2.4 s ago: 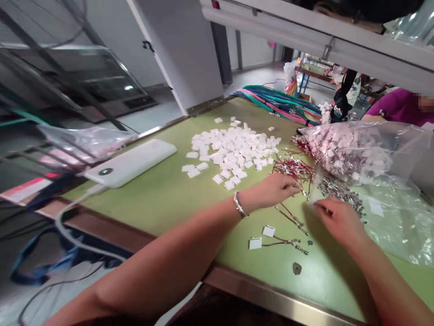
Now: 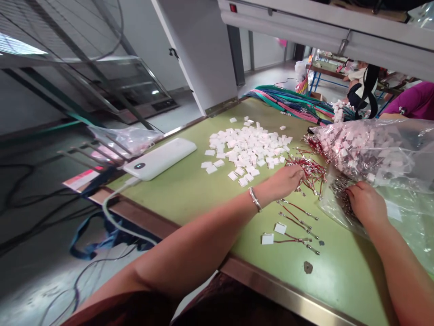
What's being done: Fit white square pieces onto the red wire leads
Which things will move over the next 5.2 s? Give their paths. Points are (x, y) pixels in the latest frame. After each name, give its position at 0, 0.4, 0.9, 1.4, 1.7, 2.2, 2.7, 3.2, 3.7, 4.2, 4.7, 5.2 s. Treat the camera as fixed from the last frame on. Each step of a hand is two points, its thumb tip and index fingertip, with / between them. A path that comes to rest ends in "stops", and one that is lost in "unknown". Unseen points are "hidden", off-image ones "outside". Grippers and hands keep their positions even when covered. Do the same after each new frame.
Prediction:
red wire lead with metal ends: (303, 179) (317, 194) (316, 193) (309, 202) hidden hidden hidden hidden hidden hidden hidden hidden
red wire lead with metal ends: hidden hidden hidden hidden hidden hidden (310, 182) (316, 190) (317, 200) (320, 196) (319, 195) (319, 201)
left hand: (303, 173)/(302, 185) (315, 195)/(312, 203) (313, 197)/(308, 206) (307, 201)/(299, 206) (306, 196)/(298, 200) (313, 192)/(335, 190) (309, 178)/(306, 188) (315, 189)/(310, 198) (309, 198)/(308, 205) (319, 200)/(317, 210) (319, 195)/(311, 206) (316, 201)/(315, 209)
right hand: (350, 190)/(349, 196) (329, 196)/(325, 196) (323, 198)/(320, 202) (320, 193)/(316, 198) (315, 193)/(311, 193) (325, 192)/(320, 194) (352, 188)/(348, 187) (345, 189)/(343, 191) (322, 205)/(320, 212) (330, 192)/(328, 193) (328, 196)/(326, 196) (324, 202)/(322, 207)

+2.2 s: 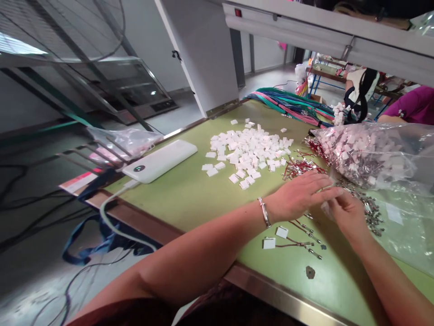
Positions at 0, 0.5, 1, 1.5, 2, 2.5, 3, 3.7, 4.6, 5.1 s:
red wire lead with metal ends: hidden (312, 185) (318, 193) (319, 203) (322, 199) (321, 198) (321, 204) (306, 212) (296, 210) (296, 210)
left hand: (315, 195)/(337, 193) (311, 181)/(308, 191) (317, 192)/(312, 201) (310, 201)/(310, 207) (321, 203)/(319, 213) (321, 198)/(313, 209) (318, 204)/(317, 212) (308, 200)/(304, 206) (300, 171)/(299, 182) (291, 158)/(296, 166)
right hand: (327, 195)/(322, 197) (353, 190)/(349, 190) (347, 192)/(344, 194) (324, 208)/(322, 215) (332, 195)/(330, 196) (330, 199)/(328, 199) (326, 205)/(324, 210) (308, 173)/(312, 178) (328, 162)/(327, 162) (330, 169)/(327, 169)

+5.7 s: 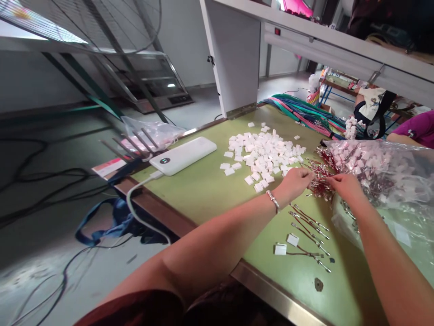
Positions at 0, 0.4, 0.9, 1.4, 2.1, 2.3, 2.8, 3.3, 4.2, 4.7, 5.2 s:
left hand: (313, 174)/(309, 187) (312, 175)/(308, 187) (311, 172)/(311, 182) (316, 176)/(317, 181) (309, 166)/(310, 174) (306, 164)/(309, 171) (307, 164)/(309, 172) (324, 187)/(324, 195) (330, 199)/(325, 203) (332, 197)/(326, 202) (334, 205)/(330, 207)
right hand: (324, 180)/(327, 189) (326, 181)/(325, 184) (336, 182)/(337, 180) (329, 186)/(330, 183) (315, 191)/(313, 183) (314, 195)/(309, 193) (316, 203)/(316, 205) (316, 195)/(321, 198) (345, 197)/(340, 196) (346, 205)/(349, 210) (338, 206)/(334, 205)

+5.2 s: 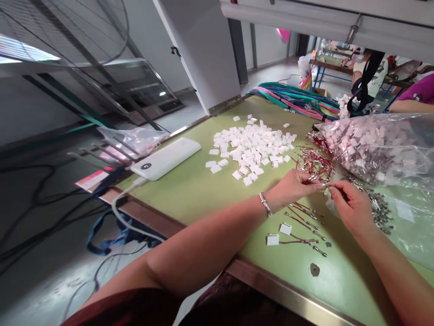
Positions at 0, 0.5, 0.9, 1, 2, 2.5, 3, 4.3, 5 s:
red wire lead with metal ends: (321, 185) (319, 185) (317, 194) (312, 194) hidden hidden hidden hidden hidden
red wire lead with metal ends: hidden hidden hidden hidden (323, 188) (322, 188) (321, 188) (314, 201) hidden
left hand: (325, 188)/(321, 192) (321, 190)/(312, 199) (316, 195)/(316, 202) (316, 194)/(313, 202) (325, 193)/(313, 205) (322, 193)/(314, 203) (319, 191)/(314, 201) (318, 197)/(309, 205) (319, 187)/(317, 198)
right hand: (330, 189)/(326, 189) (329, 193)/(326, 197) (327, 195)/(329, 203) (350, 182)/(345, 186) (329, 192)/(327, 195) (330, 193)/(326, 194) (328, 195)/(325, 197) (353, 189)/(353, 193) (330, 191)/(325, 190)

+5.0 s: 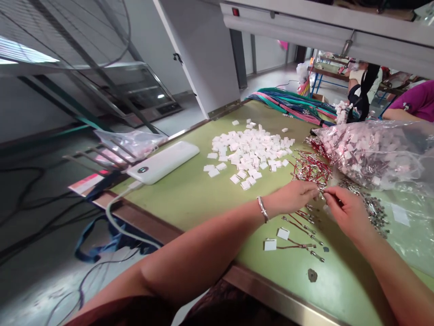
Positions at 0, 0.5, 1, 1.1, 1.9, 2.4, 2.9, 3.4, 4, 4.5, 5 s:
red wire lead with metal ends: (319, 190) (319, 205) hidden hidden hidden hidden hidden hidden hidden hidden hidden
red wire lead with metal ends: hidden hidden hidden hidden hidden hidden hidden hidden (310, 178) (310, 184) (319, 188)
left hand: (317, 192)/(315, 202) (314, 207)/(308, 213) (317, 193)/(303, 202) (313, 187)/(302, 196) (297, 165)/(297, 171) (306, 185)/(309, 190) (306, 171)/(307, 177) (307, 172)/(310, 177) (314, 180)/(304, 190) (318, 186)/(311, 195) (321, 194)/(311, 203)
right hand: (327, 195)/(322, 195) (323, 208)/(325, 219) (321, 190)/(321, 189) (321, 190)/(322, 191) (324, 181)/(324, 194) (323, 182)/(321, 192) (323, 186)/(320, 180) (321, 186)/(319, 187) (350, 191)/(354, 195) (344, 188)/(339, 190) (325, 195)/(317, 192)

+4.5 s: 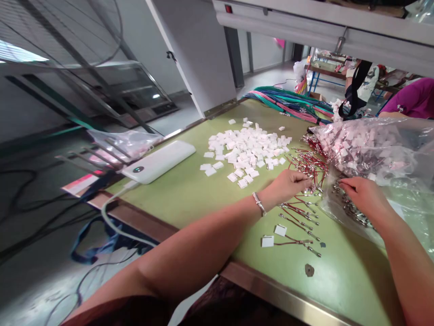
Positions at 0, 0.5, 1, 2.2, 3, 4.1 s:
red wire lead with metal ends: (307, 181) (315, 185) (315, 188) hidden hidden hidden
red wire lead with metal ends: hidden hidden hidden (281, 152) (303, 174) (314, 192)
left hand: (315, 184)/(309, 193) (317, 191)/(308, 200) (313, 191)/(309, 198) (289, 145)/(297, 160) (303, 174)/(301, 183) (314, 193)/(307, 203)
right hand: (341, 186)/(336, 187) (322, 192)/(315, 189) (324, 196)/(318, 197) (317, 202)/(313, 201) (338, 189)/(340, 193) (318, 193)/(318, 197)

